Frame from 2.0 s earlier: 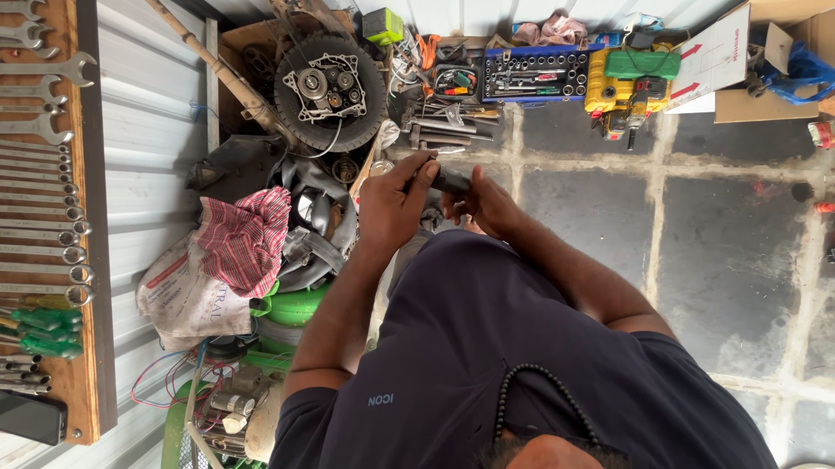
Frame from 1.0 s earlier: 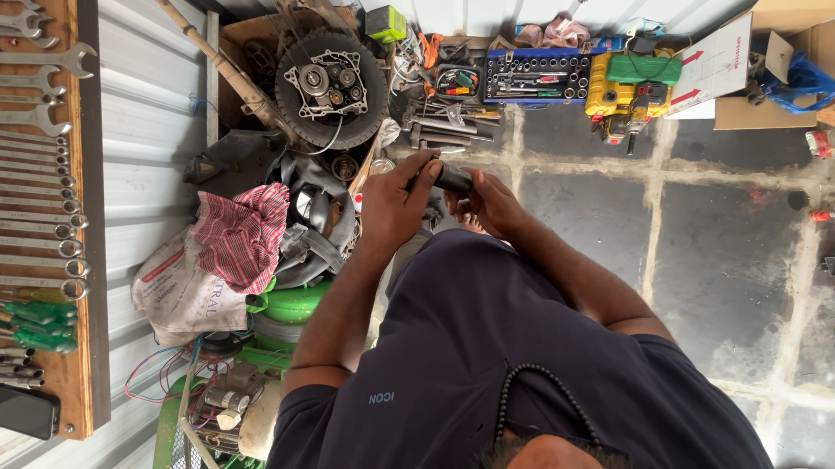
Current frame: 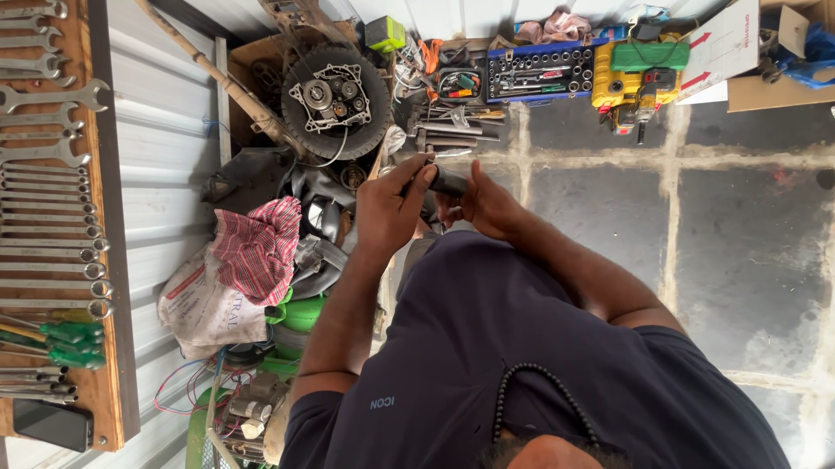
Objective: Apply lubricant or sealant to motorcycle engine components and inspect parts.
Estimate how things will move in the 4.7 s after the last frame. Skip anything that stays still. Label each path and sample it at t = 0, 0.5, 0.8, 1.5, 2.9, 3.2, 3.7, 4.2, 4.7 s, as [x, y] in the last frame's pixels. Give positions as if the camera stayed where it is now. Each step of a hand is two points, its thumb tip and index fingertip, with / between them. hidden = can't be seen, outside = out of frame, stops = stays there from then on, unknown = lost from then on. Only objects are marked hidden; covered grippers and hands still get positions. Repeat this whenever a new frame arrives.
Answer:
dark cylindrical metal tool with handle: [447, 184] [449, 185] [447, 185] [449, 188] [458, 203] [458, 202] [460, 205] [455, 207] [458, 191]
left hand: [431, 169]/[428, 154] [432, 171]/[428, 155] [432, 173]/[429, 157] [432, 174]/[429, 157] [436, 189]/[434, 173] [435, 189]/[432, 172] [437, 194]/[436, 178] [434, 194]/[431, 178] [428, 178]/[429, 162]
right hand: [480, 169]/[441, 184] [474, 168]/[443, 197] [469, 181]/[447, 183] [471, 190]/[442, 187] [471, 220]/[459, 194] [484, 214]/[450, 219] [488, 193]/[451, 211] [479, 201]/[457, 215] [487, 199]/[467, 188]

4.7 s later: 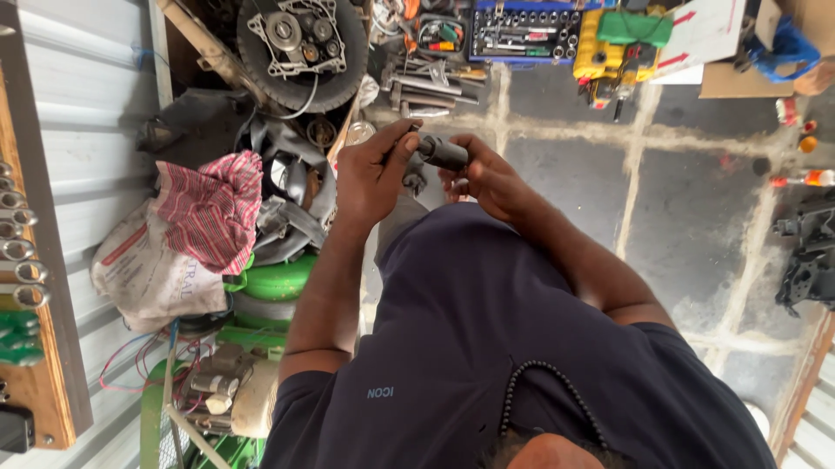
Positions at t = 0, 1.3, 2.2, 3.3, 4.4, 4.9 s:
dark cylindrical metal tool with handle: [444, 152] [445, 137] [444, 139] [374, 189] [377, 199] [372, 175]
dark grey rag: hidden hidden hidden [361, 135] hidden [423, 72]
left hand: [415, 137]/[414, 118] [428, 120]/[430, 95] [421, 123]/[421, 96] [360, 196]/[354, 186] [370, 208]/[364, 204] [353, 180]/[348, 172]
right hand: [473, 162]/[449, 148] [469, 135]/[445, 118] [480, 131]/[435, 139] [442, 190]/[439, 189] [415, 169]/[418, 161] [493, 102]/[503, 75]

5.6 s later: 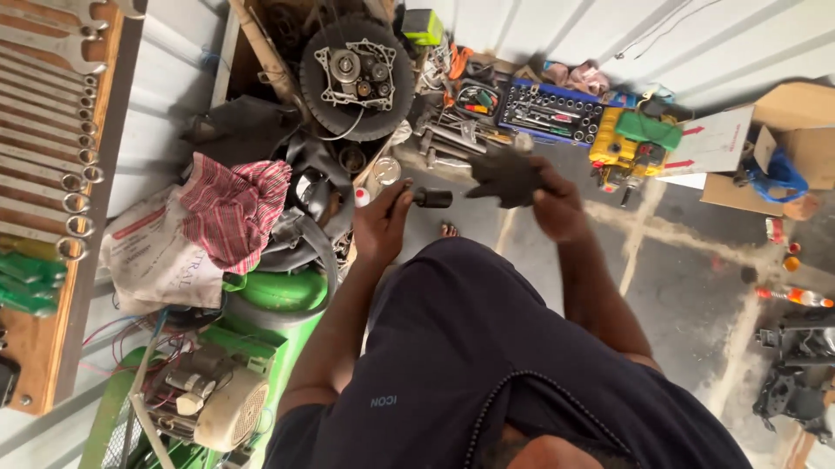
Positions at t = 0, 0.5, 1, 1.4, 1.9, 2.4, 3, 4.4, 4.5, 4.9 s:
dark cylindrical metal tool with handle: [431, 198] [422, 173] hidden hidden hidden hidden hidden hidden hidden [405, 125]
dark grey rag: [506, 176] [439, 182] [416, 128] [403, 142] [414, 131] [407, 141] [407, 135] [414, 151] [424, 143] [447, 122]
left hand: [409, 196]/[406, 180] [414, 172]/[408, 156] [390, 113]/[389, 100] [396, 112]/[395, 96] [412, 122]/[412, 109] [409, 136]/[409, 122] [401, 125]/[402, 113] [413, 142]/[414, 115] [409, 136]/[407, 111] [388, 106]/[386, 93]
right hand: [535, 193]/[525, 171] [471, 178]/[473, 151] [448, 147]/[451, 126] [428, 157]/[436, 110] [399, 142]/[422, 109] [405, 146]/[411, 119] [397, 145]/[417, 114] [429, 123]/[436, 100] [449, 112]/[459, 95] [453, 146]/[471, 123]

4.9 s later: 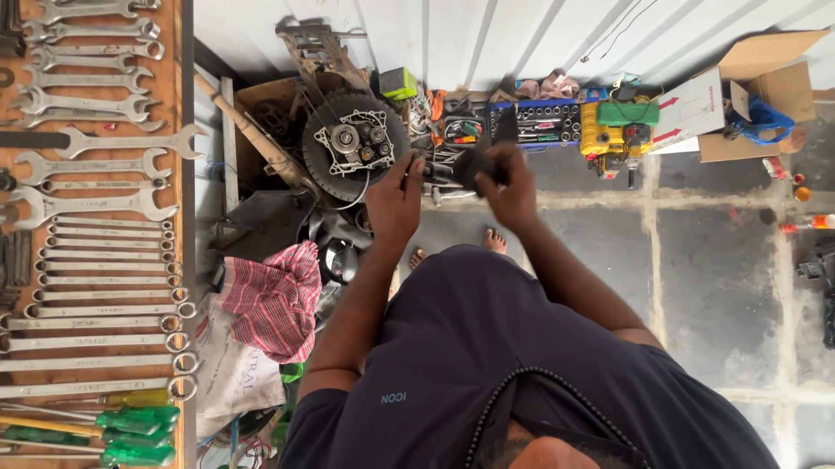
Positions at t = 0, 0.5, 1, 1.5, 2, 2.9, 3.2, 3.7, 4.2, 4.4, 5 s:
dark cylindrical metal tool with handle: [437, 173] [432, 181] [438, 178] [445, 176] [438, 173] [428, 182] [405, 182] [366, 231] [336, 244] [335, 252] [345, 280]
dark grey rag: [480, 162] [453, 211] [454, 194] [475, 158] [475, 165] [449, 200] [472, 212] [370, 160] [166, 109] [172, 130] [339, 216]
left hand: [420, 162]/[413, 150] [422, 159]/[415, 150] [436, 176]/[429, 155] [431, 174]/[425, 153] [416, 170]/[409, 152] [407, 169]/[403, 159] [373, 178]/[376, 165] [338, 231]/[345, 217] [307, 251]/[315, 238] [307, 261]/[312, 248] [328, 285]/[328, 277]
right hand: [479, 177]/[490, 153] [439, 193]/[437, 178] [451, 155]/[455, 141] [478, 148]/[478, 129] [473, 152]/[482, 135] [444, 205]/[432, 200] [466, 193]/[466, 176] [348, 136]/[351, 111] [118, 80]/[100, 53] [127, 102]/[101, 77] [326, 203]/[314, 186]

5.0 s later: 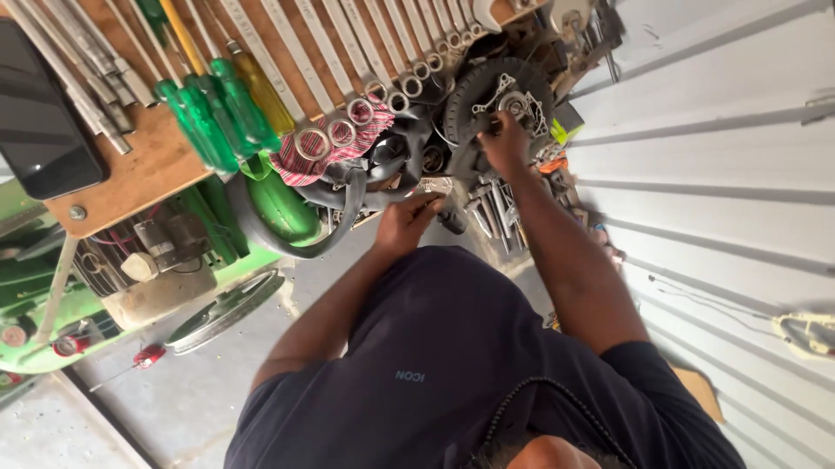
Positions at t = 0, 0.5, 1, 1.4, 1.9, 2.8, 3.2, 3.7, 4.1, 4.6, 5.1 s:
dark cylindrical metal tool with handle: [450, 218] [421, 218] [489, 214] [528, 268] [574, 311] [567, 317] [570, 325] [563, 314] [569, 319] [554, 304] [547, 292]
left hand: [440, 205]/[440, 195] [407, 202]/[411, 197] [468, 185]/[479, 182] [532, 244]/[544, 243] [571, 288]/[577, 281] [568, 300]/[575, 294] [566, 303]/[573, 297] [566, 302]/[571, 300] [566, 300]/[568, 293] [547, 267]/[527, 288] [540, 259]/[508, 275]
right hand: [479, 131]/[493, 112] [457, 106]/[463, 93] [486, 230]/[501, 211] [542, 283]/[528, 261] [549, 329]/[582, 307] [574, 329]/[556, 328] [557, 337]/[584, 316] [565, 321]/[554, 326] [556, 328]/[582, 316] [551, 323]/[576, 314] [540, 320]/[566, 299]

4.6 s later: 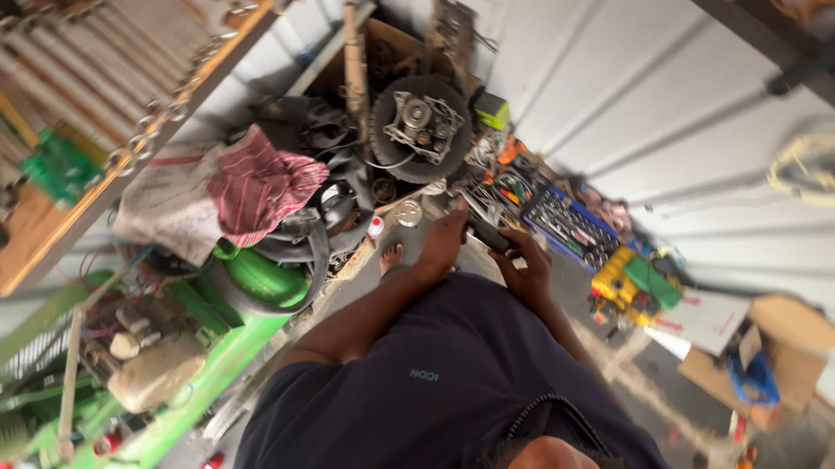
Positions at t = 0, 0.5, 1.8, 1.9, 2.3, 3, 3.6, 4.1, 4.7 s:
dark cylindrical metal tool with handle: [487, 233] [475, 226] [485, 230] [479, 240] [502, 225] [484, 239] [480, 232] [499, 228] [491, 235]
left hand: [463, 204]/[463, 235] [451, 199]/[443, 232] [440, 192]/[454, 200] [432, 175]/[453, 184] [463, 196]/[478, 183] [442, 179]/[457, 175] [455, 171]/[480, 157] [464, 183]/[493, 176] [468, 195]/[469, 187]
right hand: [492, 251]/[504, 229] [476, 252]/[493, 222] [491, 241]/[488, 233] [484, 247]/[480, 238] [510, 233]/[499, 236] [493, 246]/[485, 240] [487, 241]/[482, 236] [505, 236]/[495, 233] [503, 243]/[493, 239]

